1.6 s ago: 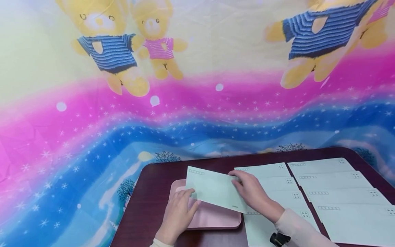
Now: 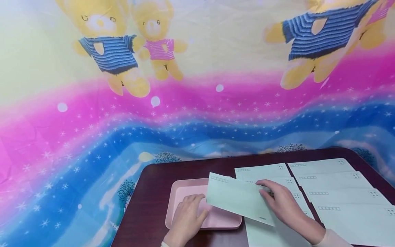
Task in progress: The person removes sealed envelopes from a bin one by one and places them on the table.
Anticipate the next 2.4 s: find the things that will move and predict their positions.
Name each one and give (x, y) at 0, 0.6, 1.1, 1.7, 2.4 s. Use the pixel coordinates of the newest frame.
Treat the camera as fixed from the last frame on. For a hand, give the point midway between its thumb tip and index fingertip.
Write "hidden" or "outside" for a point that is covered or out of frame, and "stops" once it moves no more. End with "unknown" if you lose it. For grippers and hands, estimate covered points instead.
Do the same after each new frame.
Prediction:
pale green envelope: (239, 198) (255, 202) (268, 205) (283, 211) (301, 221)
left hand: (208, 203) (215, 207) (218, 208) (225, 211) (233, 217)
right hand: (260, 188) (276, 192) (291, 194) (305, 199) (324, 210)

